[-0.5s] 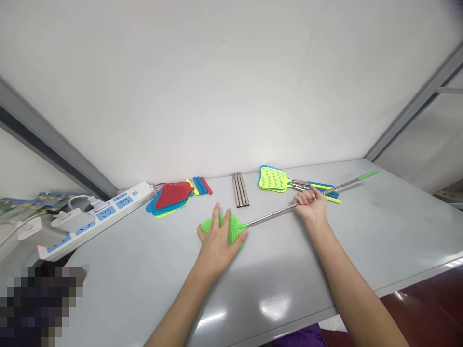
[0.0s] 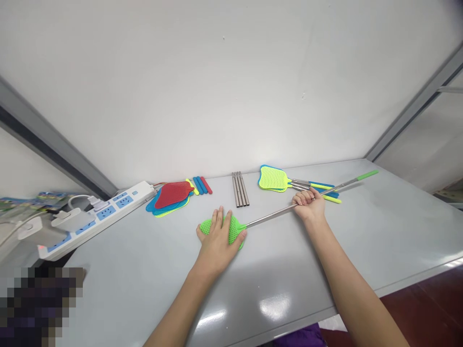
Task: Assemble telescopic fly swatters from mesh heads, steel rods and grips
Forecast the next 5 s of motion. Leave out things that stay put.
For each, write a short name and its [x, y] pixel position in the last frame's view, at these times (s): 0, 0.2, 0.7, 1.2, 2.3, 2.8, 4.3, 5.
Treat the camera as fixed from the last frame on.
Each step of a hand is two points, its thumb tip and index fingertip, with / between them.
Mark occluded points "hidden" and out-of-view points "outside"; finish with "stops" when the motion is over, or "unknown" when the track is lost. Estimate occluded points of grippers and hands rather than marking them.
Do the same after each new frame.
left hand: [243, 231]/[234, 213] [243, 232]/[234, 214] [244, 232]/[235, 213] [252, 245]/[238, 212] [246, 240]/[241, 215] [239, 239]/[239, 213] stops
right hand: [310, 189]/[314, 199] [310, 189]/[314, 199] [310, 189]/[314, 200] [311, 189]/[315, 199] [311, 188]/[316, 199] [312, 190]/[313, 202] [307, 190]/[306, 203] [304, 189]/[304, 203]

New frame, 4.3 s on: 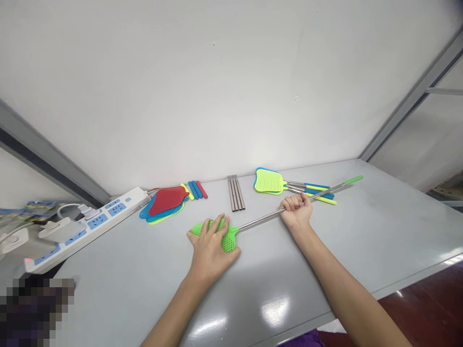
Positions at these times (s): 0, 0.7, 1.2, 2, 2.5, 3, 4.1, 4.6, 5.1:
left hand: [231, 245]/[231, 219] [231, 245]/[231, 220] [233, 242]/[233, 219] [236, 245]/[234, 225] [237, 244]/[234, 223] [237, 243]/[233, 223] [239, 237]/[244, 238] [237, 237]/[240, 240] [239, 237]/[243, 237]
right hand: [302, 193]/[302, 206] [299, 192]/[299, 206] [299, 192]/[300, 205] [297, 194]/[300, 205] stops

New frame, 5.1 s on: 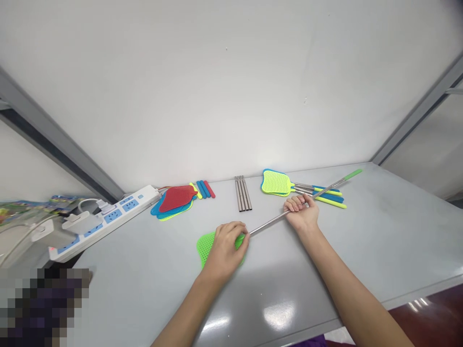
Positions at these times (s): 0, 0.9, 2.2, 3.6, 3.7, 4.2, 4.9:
green telescopic fly swatter: [281, 216] [288, 213] [281, 207] [275, 207] stops
left hand: [247, 236]/[251, 236] [221, 218]/[213, 208] [230, 219]/[236, 215] [227, 220]/[226, 214] stops
right hand: [303, 195]/[305, 204] [317, 195]/[318, 202] [308, 194]/[309, 203] [294, 192]/[297, 202] [294, 192]/[297, 203] [296, 192]/[299, 201] [299, 192]/[302, 200]

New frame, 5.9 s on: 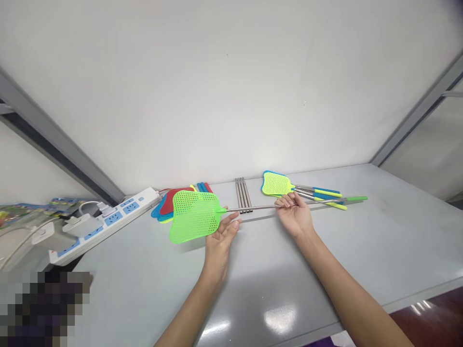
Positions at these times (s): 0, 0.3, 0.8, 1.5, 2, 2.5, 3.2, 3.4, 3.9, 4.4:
green telescopic fly swatter: [269, 207] [268, 208] [268, 209] [280, 215] [276, 216] [277, 218] [278, 221] stops
left hand: [237, 224]/[230, 210] [228, 222]/[224, 215] [222, 219]/[225, 218] [224, 217]/[228, 227] [228, 219]/[235, 229] [234, 221]/[238, 236] [233, 221]/[238, 238] [236, 221]/[236, 242] [239, 222]/[238, 242] [242, 224]/[239, 241]
right hand: [293, 192]/[297, 199] [291, 191]/[292, 198] [290, 191]/[286, 197] [262, 208]/[261, 231] [262, 212]/[265, 235] [261, 214]/[263, 239] [257, 216]/[259, 244] [257, 216]/[257, 245] [255, 217]/[255, 248] [253, 220]/[259, 247]

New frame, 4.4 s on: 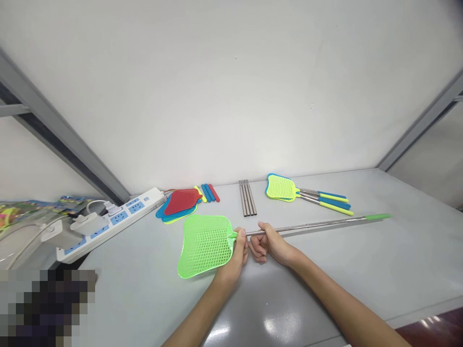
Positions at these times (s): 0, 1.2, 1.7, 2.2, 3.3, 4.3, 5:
green telescopic fly swatter: [285, 228] [280, 224] [284, 227] [279, 221] [259, 223] stops
left hand: [247, 227]/[244, 245] [214, 225]/[232, 228] [222, 228]/[242, 231] [224, 226]/[239, 230] [210, 228]/[223, 229] stops
right hand: [257, 223]/[264, 251] [264, 218]/[273, 239] [260, 222]/[264, 247] [265, 211]/[264, 223] [304, 200]/[310, 212] [307, 200]/[310, 216] [305, 201]/[309, 216]

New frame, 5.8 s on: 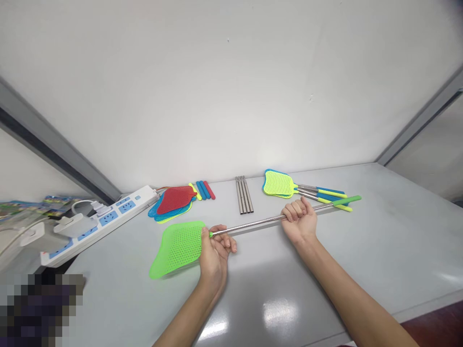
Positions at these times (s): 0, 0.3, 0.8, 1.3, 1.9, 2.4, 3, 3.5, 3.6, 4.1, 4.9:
left hand: [205, 226]/[225, 229] [207, 226]/[225, 229] [206, 226]/[225, 230] [211, 227]/[230, 230] [213, 228]/[232, 230] [215, 227]/[234, 228] [216, 226]/[234, 227] [219, 226]/[235, 225] [219, 227]/[235, 225] [218, 227]/[235, 227] [211, 230]/[232, 228]
right hand: [302, 197]/[305, 214] [301, 199]/[304, 214] [298, 199]/[301, 215] [293, 202]/[296, 217] [288, 202]/[294, 219] [289, 198]/[295, 212] [289, 197]/[296, 210] [292, 195]/[299, 207] [293, 196]/[298, 207] [292, 197]/[299, 209] [291, 200]/[298, 214]

